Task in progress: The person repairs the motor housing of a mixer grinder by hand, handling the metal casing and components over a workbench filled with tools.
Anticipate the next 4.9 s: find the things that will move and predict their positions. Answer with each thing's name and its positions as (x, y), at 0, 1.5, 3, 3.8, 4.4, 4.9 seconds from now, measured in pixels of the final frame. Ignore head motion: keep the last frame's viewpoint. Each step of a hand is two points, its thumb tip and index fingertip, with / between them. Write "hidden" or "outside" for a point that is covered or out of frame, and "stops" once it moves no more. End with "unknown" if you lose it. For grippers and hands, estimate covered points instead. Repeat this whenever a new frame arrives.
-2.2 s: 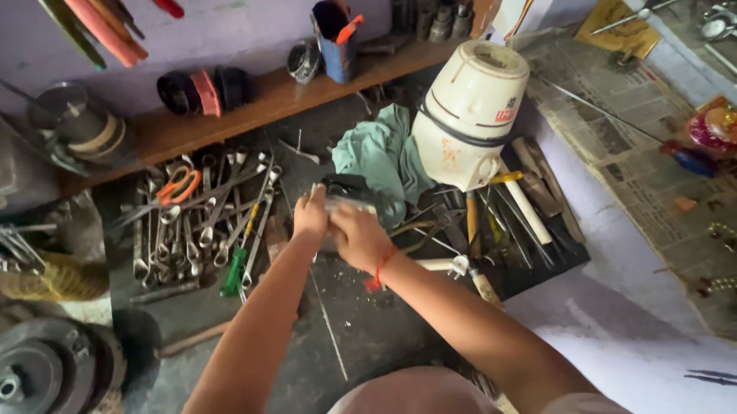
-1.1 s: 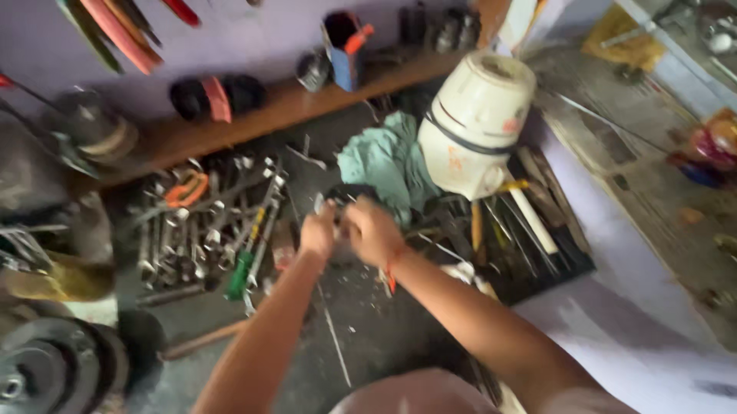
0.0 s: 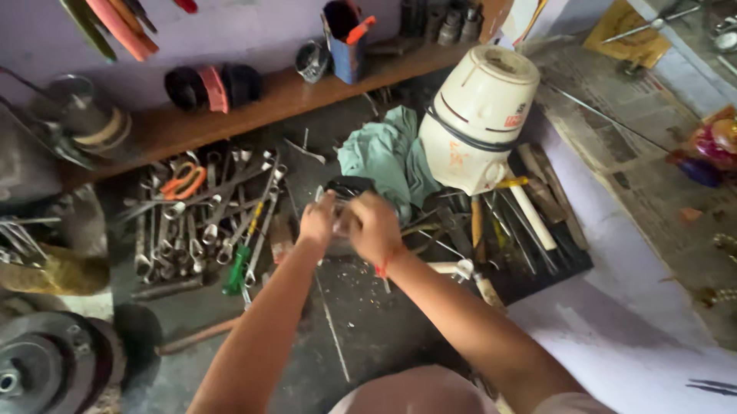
steel mixer jar with black base: (342, 215) (340, 231) (347, 226) (348, 207) (353, 213) (353, 213)
small reddish-brown sandpaper piece: hidden hidden (378, 228) (355, 219) hidden hidden
left hand: (333, 200)/(336, 184) (334, 184)/(326, 201) (345, 195)/(330, 196) (339, 186)/(327, 192) (340, 187)/(328, 193) (358, 205)/(331, 196)
right hand: (346, 217)/(347, 216) (341, 202)/(338, 201) (373, 227)/(369, 219) (345, 224)/(359, 222) (436, 164)/(438, 166) (404, 259)/(398, 244)

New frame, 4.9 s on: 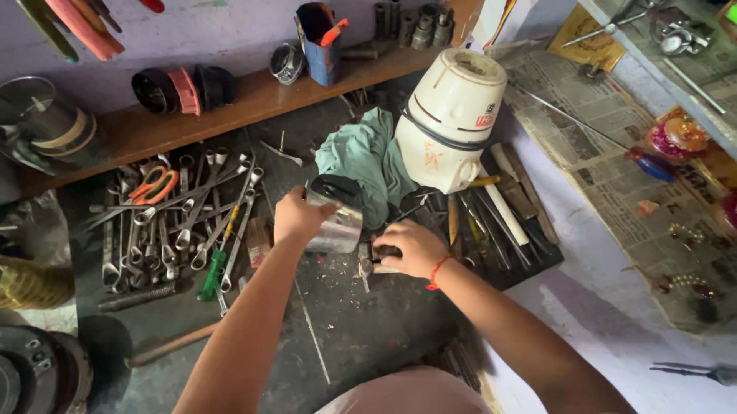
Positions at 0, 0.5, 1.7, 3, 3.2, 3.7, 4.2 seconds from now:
steel mixer jar with black base: (334, 215) (336, 218) (326, 224) (322, 216) (321, 219) (346, 230) (367, 227)
small reddish-brown sandpaper piece: hidden (355, 218) (313, 273) stops
left hand: (338, 206)/(311, 198) (322, 202)/(307, 183) (303, 216)/(309, 214) (335, 225)/(331, 213) (354, 235)/(349, 222) (357, 279)/(366, 262) (301, 244)/(290, 226)
right hand: (385, 259)/(380, 244) (359, 216)/(359, 212) (378, 230)/(376, 218) (355, 240)/(351, 203) (358, 257)/(359, 214) (374, 241)/(369, 223) (395, 231)/(389, 212)

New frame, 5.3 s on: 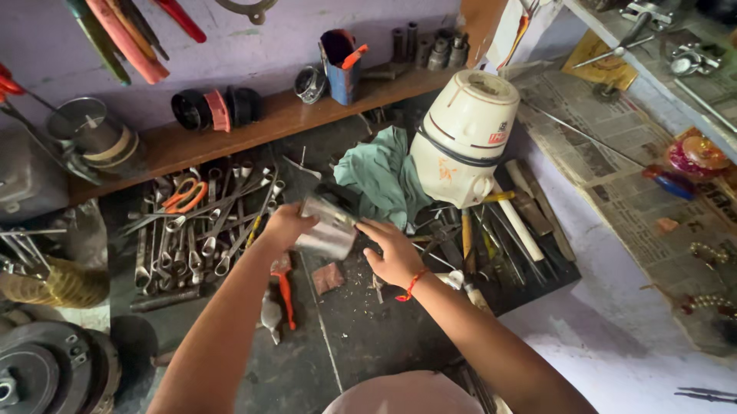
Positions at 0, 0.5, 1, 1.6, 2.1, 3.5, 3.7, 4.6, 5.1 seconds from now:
left hand: (317, 220)/(308, 213) (323, 215)/(305, 195) (314, 195)/(314, 198) (324, 186)/(320, 189) (314, 183)/(310, 200) (320, 186)/(307, 202) (321, 186)/(307, 201) (324, 190)/(310, 207) (324, 190)/(312, 209)
right hand: (369, 251)/(361, 224) (379, 219)/(384, 206) (329, 205)/(320, 195) (330, 234)/(311, 219) (342, 265)/(320, 246) (357, 246)/(345, 225) (350, 246)/(353, 215) (352, 221)/(354, 221) (328, 301)/(321, 282)

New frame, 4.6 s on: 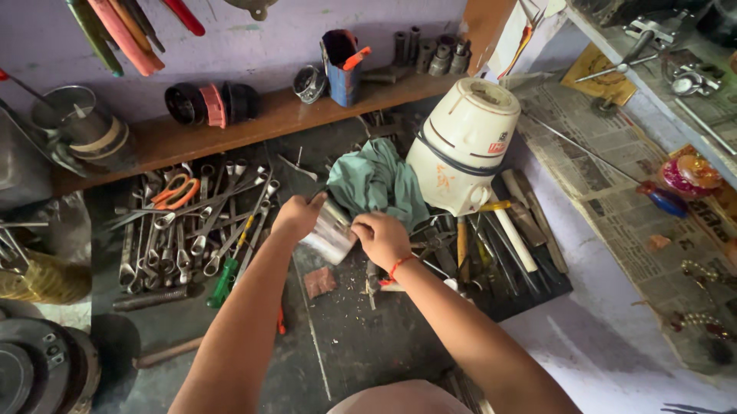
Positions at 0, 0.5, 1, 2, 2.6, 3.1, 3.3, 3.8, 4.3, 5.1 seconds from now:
small reddish-brown sandpaper piece: (319, 282) (315, 288) (339, 278) hidden hidden hidden hidden hidden hidden hidden
left hand: (326, 194)/(311, 210) (326, 194)/(312, 213) (324, 194)/(312, 215) (341, 223)/(345, 195) (318, 264)/(346, 211) (332, 264)/(339, 206) (347, 233)/(342, 205) (342, 214)/(313, 212) (337, 207)/(310, 207) (336, 208)/(310, 209)
right hand: (353, 226)/(355, 227) (327, 306)/(320, 287) (339, 287)/(339, 276) (346, 233)/(352, 222) (347, 239)/(351, 226) (350, 238)/(352, 229) (348, 225)/(352, 218) (346, 229)/(349, 218) (344, 226)/(348, 218) (345, 235)/(348, 226)

